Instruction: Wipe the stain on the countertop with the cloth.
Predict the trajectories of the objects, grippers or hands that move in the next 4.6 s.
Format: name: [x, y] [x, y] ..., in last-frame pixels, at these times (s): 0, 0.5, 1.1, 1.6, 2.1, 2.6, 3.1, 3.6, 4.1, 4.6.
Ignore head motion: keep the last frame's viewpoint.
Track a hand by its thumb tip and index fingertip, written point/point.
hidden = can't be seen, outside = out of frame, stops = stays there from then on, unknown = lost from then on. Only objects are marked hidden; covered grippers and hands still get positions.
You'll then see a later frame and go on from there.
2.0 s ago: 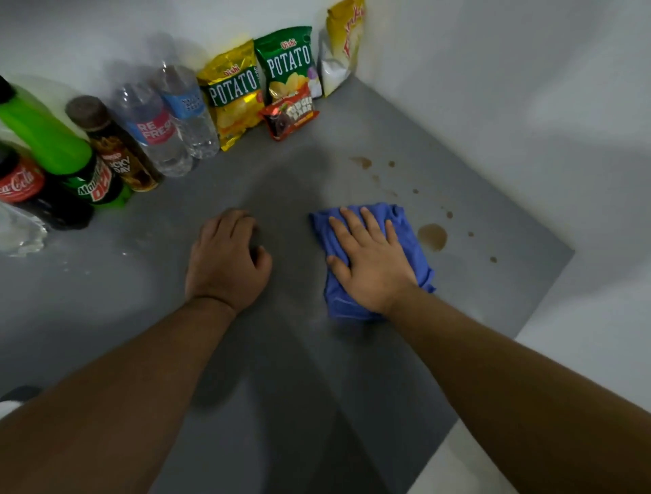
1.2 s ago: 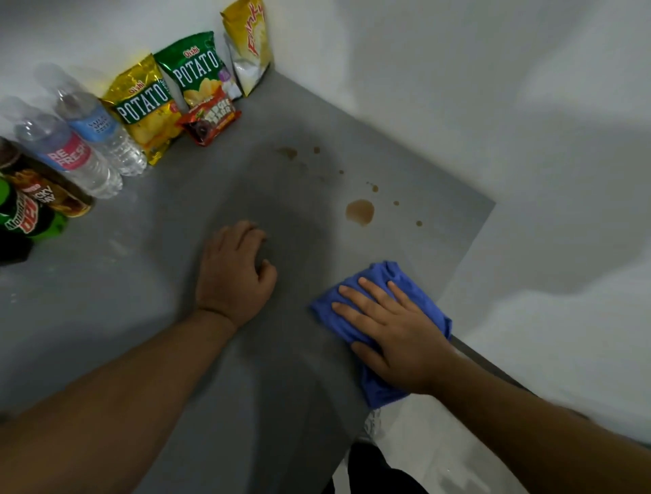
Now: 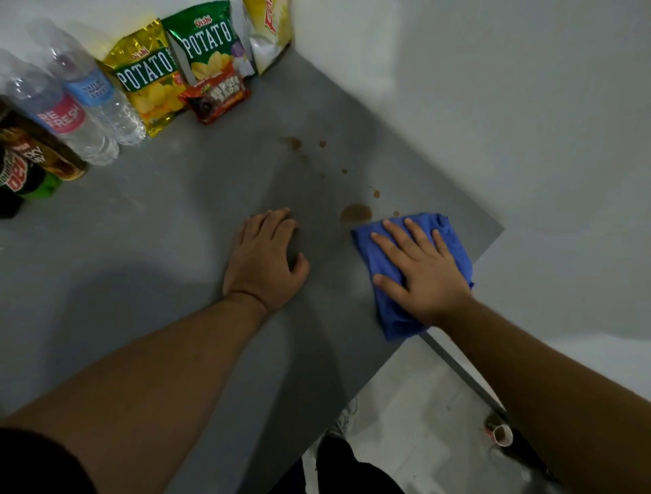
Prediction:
blue cloth: [415, 273] [424, 258] [407, 231] [413, 219] [393, 203] [371, 184] [357, 178] [345, 170] [330, 154] [312, 143]
left hand: [299, 257]/[289, 230] [300, 258]/[291, 231] [300, 257]/[291, 231] [300, 258]/[291, 232] [298, 259]/[289, 231] [298, 260]/[290, 228] [269, 217]/[269, 198] [233, 179]/[234, 168] stops
right hand: [378, 274]/[378, 233] [386, 257]/[386, 220] [364, 226]/[368, 194] [370, 223]/[371, 187] [356, 196]/[357, 169] [337, 183]/[334, 154] [326, 175]/[321, 147] [315, 166]/[311, 140] [298, 147]/[295, 125] [281, 137]/[278, 114]

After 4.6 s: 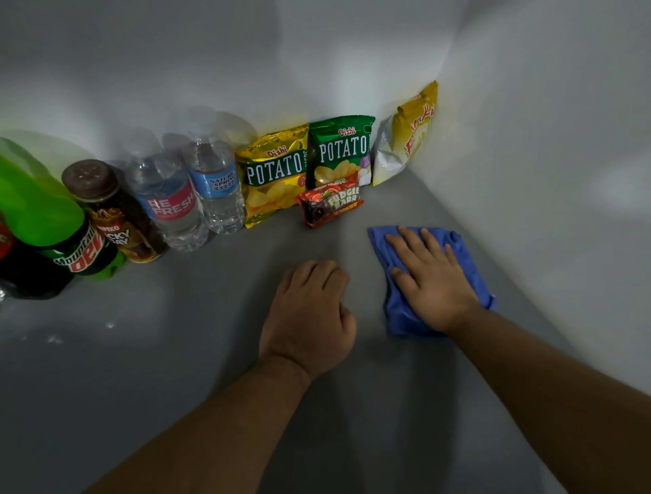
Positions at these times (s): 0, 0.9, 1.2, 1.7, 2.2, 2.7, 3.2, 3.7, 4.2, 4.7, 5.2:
blue cloth: [430, 280] [437, 289] [434, 257] [448, 296] [498, 345] [555, 422] outside outside outside outside [204, 354]
left hand: [337, 311]/[340, 287] [337, 311]/[335, 285] [340, 310]/[338, 285] [338, 310]/[333, 287] [419, 410]/[410, 369] [424, 451]/[413, 406] outside outside outside outside outside/[12, 479]
right hand: [395, 264]/[391, 233] [404, 290]/[394, 251] [396, 244]/[400, 215] [411, 281]/[415, 246] [457, 325]/[463, 287] [505, 407]/[498, 350] outside/[542, 428] outside outside outside [146, 360]/[145, 309]

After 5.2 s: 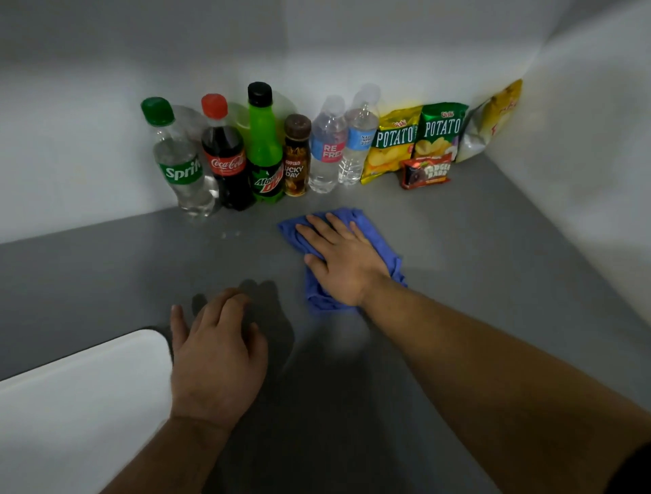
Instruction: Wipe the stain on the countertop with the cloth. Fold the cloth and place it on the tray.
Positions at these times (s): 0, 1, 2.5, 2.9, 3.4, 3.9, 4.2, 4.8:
blue cloth: [342, 259] [321, 378] [540, 474] outside outside outside outside outside
left hand: [252, 329]/[245, 302] [230, 431]/[224, 393] outside outside outside outside outside outside
right hand: [308, 254]/[302, 225] [279, 393]/[269, 346] [493, 466]/[480, 401] outside/[400, 462] outside/[381, 491] outside outside outside

